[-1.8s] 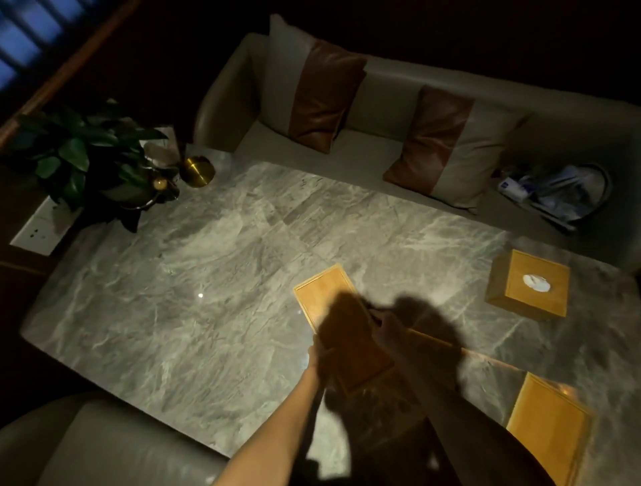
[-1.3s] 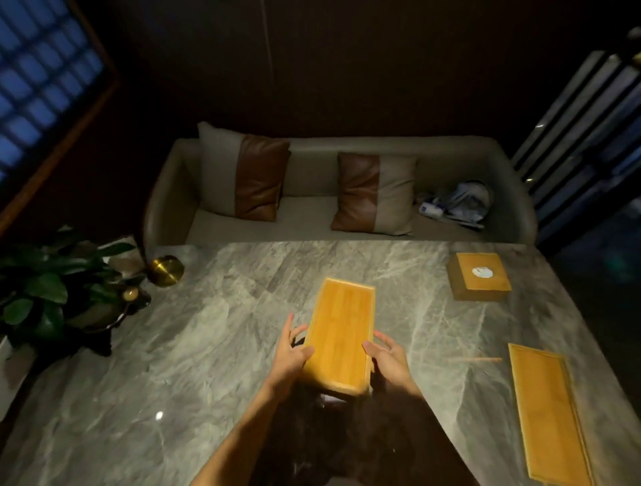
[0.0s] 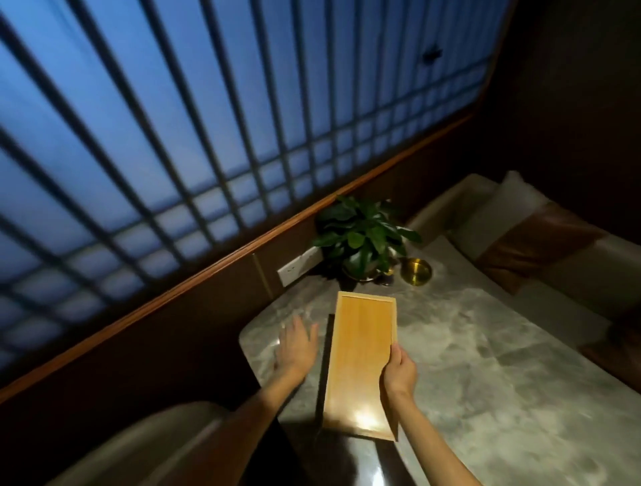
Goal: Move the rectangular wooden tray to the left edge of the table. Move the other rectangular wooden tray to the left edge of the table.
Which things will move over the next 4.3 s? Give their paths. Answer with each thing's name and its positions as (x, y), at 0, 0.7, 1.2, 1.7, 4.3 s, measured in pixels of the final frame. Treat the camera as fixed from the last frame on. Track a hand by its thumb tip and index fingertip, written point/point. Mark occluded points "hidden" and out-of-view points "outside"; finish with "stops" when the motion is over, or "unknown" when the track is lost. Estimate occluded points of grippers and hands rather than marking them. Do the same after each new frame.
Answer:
rectangular wooden tray: (362, 363) (316, 312) (311, 312) (304, 297) hidden
left hand: (316, 324)/(301, 320) (280, 317)/(278, 331) (269, 312)/(276, 327) (258, 304)/(269, 309) outside
right hand: (396, 347)/(381, 352) (336, 302)/(333, 308) (339, 293)/(332, 300) (340, 273)/(323, 275) outside

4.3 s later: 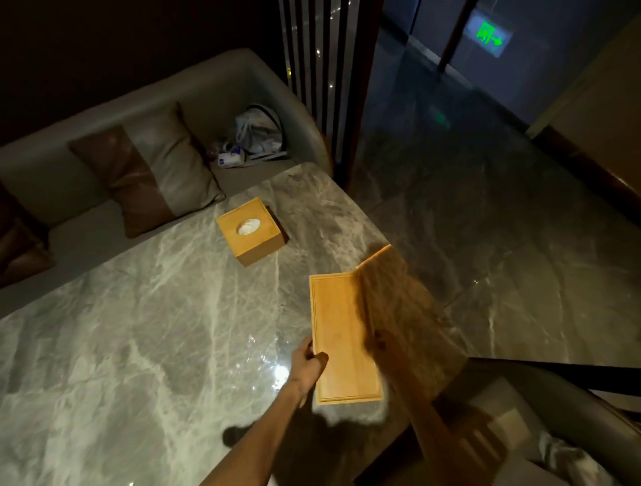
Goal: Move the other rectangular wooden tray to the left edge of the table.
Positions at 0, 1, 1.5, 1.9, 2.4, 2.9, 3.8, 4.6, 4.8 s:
rectangular wooden tray: (344, 337) (35, 433) outside outside outside outside outside outside outside
left hand: (323, 360)/(323, 338) outside outside unknown
right hand: (366, 342)/(367, 339) (31, 427)/(66, 408) outside outside outside outside outside outside outside

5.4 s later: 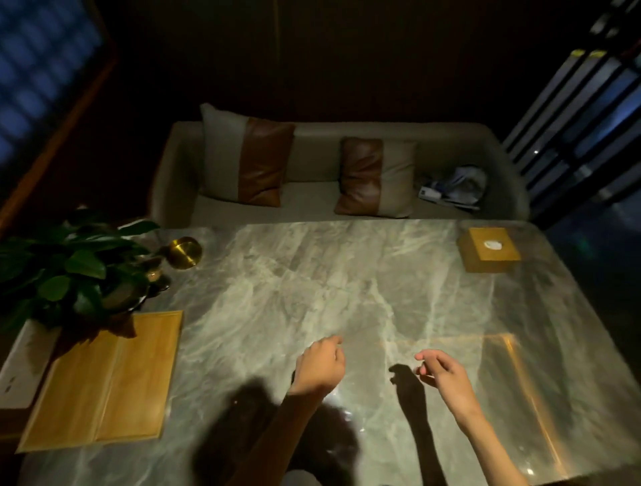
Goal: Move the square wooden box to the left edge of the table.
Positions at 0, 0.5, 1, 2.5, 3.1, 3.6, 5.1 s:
square wooden tissue box: (491, 248) (491, 248) (492, 247) (403, 324) (243, 438) outside outside
left hand: (338, 348)/(342, 340) (469, 310)/(465, 306) (493, 250)/(481, 254) (425, 325)/(410, 318) (243, 465)/(212, 456) outside outside
right hand: (424, 360)/(414, 364) (550, 329)/(545, 330) (526, 238)/(525, 236) (431, 317)/(425, 286) (252, 434)/(241, 393) outside (22, 480)/outside

